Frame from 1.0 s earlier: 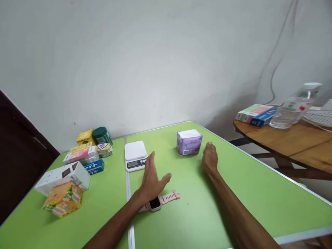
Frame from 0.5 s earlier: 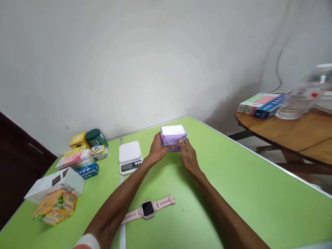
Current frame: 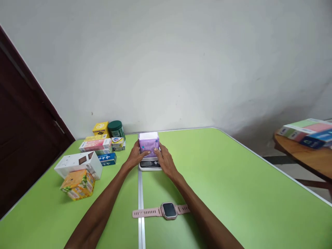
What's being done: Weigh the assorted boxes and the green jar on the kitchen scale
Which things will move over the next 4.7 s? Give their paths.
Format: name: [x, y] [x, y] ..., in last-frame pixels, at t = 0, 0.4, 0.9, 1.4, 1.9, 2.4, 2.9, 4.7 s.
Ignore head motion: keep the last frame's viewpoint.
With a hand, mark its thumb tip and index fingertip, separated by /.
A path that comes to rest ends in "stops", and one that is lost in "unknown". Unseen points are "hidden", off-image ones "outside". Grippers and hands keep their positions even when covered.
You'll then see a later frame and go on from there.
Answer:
purple tissue pack: [149, 144] [149, 145] [117, 163] [107, 170] stops
pink smartwatch: [169, 210] [169, 210] [169, 210] [169, 210] [164, 198] [157, 226] [105, 236] [165, 205]
left hand: [152, 151]/[145, 139] [148, 152]/[136, 139] [121, 177]/[107, 162] [117, 193]/[97, 177] [169, 208]/[167, 199] outside/[147, 208] outside/[97, 217] [161, 210]/[144, 186]
right hand: [156, 148]/[155, 140] [162, 144]/[161, 140] [120, 166]/[121, 155] [124, 173]/[126, 163] [198, 202]/[188, 196] [173, 233]/[151, 198] outside/[105, 210] [172, 207]/[144, 185]

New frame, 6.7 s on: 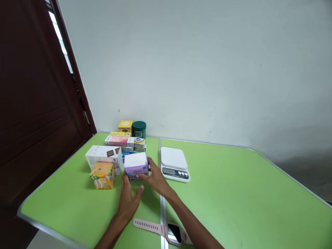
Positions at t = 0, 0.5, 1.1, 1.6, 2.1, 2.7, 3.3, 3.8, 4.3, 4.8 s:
purple tissue pack: [136, 166] [179, 151] [177, 151] [191, 145] [211, 138] [206, 140] stops
orange tissue pack: [103, 176] [103, 176] [103, 176] [103, 176] [103, 176] [103, 176] [103, 175] [109, 177] [124, 180] [177, 150]
left hand: [140, 183]/[128, 169] [175, 166]/[169, 149] [158, 157]/[153, 151] [195, 153]/[185, 142] [214, 147]/[204, 134] [192, 196]/[180, 165] [96, 180]/[96, 175] [110, 190]/[102, 181] [127, 191]/[118, 177] [175, 155]/[170, 147]
right hand: [137, 174]/[141, 157] [179, 155]/[181, 144] [201, 159]/[196, 159] [197, 155]/[200, 145] [212, 143]/[217, 138] [215, 169]/[216, 168] [103, 188]/[110, 169] [110, 194]/[116, 171] [127, 195]/[129, 172] [177, 156]/[180, 147]

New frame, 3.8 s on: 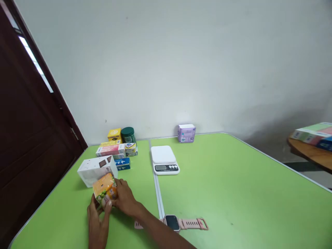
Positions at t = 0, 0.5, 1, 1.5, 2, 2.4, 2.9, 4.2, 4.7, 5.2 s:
orange tissue pack: [105, 189] [120, 188] [164, 148] [165, 149] [165, 149] [163, 146] [194, 145] [205, 131] stops
white carton with brown squares: [98, 169] [98, 169] [98, 169] [98, 169] [98, 169] [98, 169] [98, 169] [98, 169] [98, 169] [106, 176]
left hand: [108, 200]/[99, 195] [124, 197]/[114, 187] [163, 153]/[158, 146] [149, 154]/[145, 152] [149, 165]/[144, 161] [157, 153]/[155, 147] [195, 156]/[187, 143] unknown
right hand: [108, 207]/[111, 182] [125, 202]/[124, 179] [165, 154]/[167, 145] [180, 151]/[179, 150] [176, 157]/[183, 154] [156, 151]/[172, 143] [186, 150]/[199, 144] unknown

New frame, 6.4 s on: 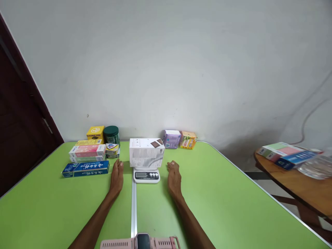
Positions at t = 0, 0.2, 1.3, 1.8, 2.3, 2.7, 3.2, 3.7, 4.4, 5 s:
white carton with brown squares: [147, 153] [147, 153] [189, 147] stops
blue toothpaste box: [86, 169] [86, 169] [86, 169] [86, 169] [86, 169] [88, 171] [102, 176] [145, 161] [145, 162] [180, 166]
left hand: [121, 163]/[120, 160] [124, 164]/[121, 160] [191, 159]/[177, 145] [195, 172]/[177, 153] [103, 177]/[90, 165] [70, 170]/[65, 167] [83, 171]/[82, 168] [132, 165]/[125, 155] [125, 167]/[120, 159] [161, 184]/[150, 163]

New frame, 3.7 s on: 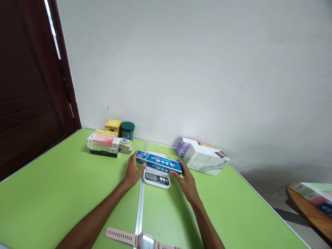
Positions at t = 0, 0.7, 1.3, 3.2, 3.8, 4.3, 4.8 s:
blue toothpaste box: [159, 163] [157, 163] [197, 177] [210, 180] stops
pink and white long box: [104, 141] [104, 141] [104, 141] [105, 143] [133, 147] [159, 163] [159, 163]
left hand: [145, 163]/[138, 151] [137, 163]/[132, 154] [174, 190]/[163, 166] [94, 144]/[90, 141] [120, 158]/[116, 148] [144, 171]/[139, 158] [137, 167]/[129, 155]
right hand: [171, 170]/[176, 160] [180, 176]/[182, 169] [222, 186]/[223, 177] [114, 147]/[118, 142] [142, 153]/[150, 145] [177, 171]/[176, 167] [182, 174]/[178, 169]

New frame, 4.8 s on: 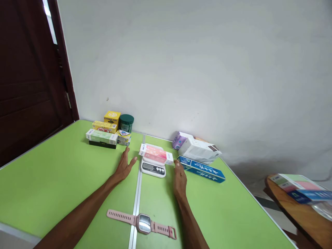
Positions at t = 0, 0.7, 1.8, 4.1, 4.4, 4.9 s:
pink and white long box: [156, 154] [196, 163] [205, 163] [205, 163] [205, 163] hidden
light green and white long box: [102, 136] [102, 136] [102, 136] [102, 136] [155, 153] [211, 161]
left hand: [135, 157]/[128, 146] [186, 174]/[175, 155] [104, 143]/[88, 137] [138, 157]/[132, 148] [143, 159]/[139, 149] [193, 168]/[182, 152]
right hand: [178, 164]/[174, 160] [221, 173]/[217, 167] [161, 156]/[162, 148] [173, 164]/[171, 158] [171, 163]/[170, 157] [228, 171]/[225, 165]

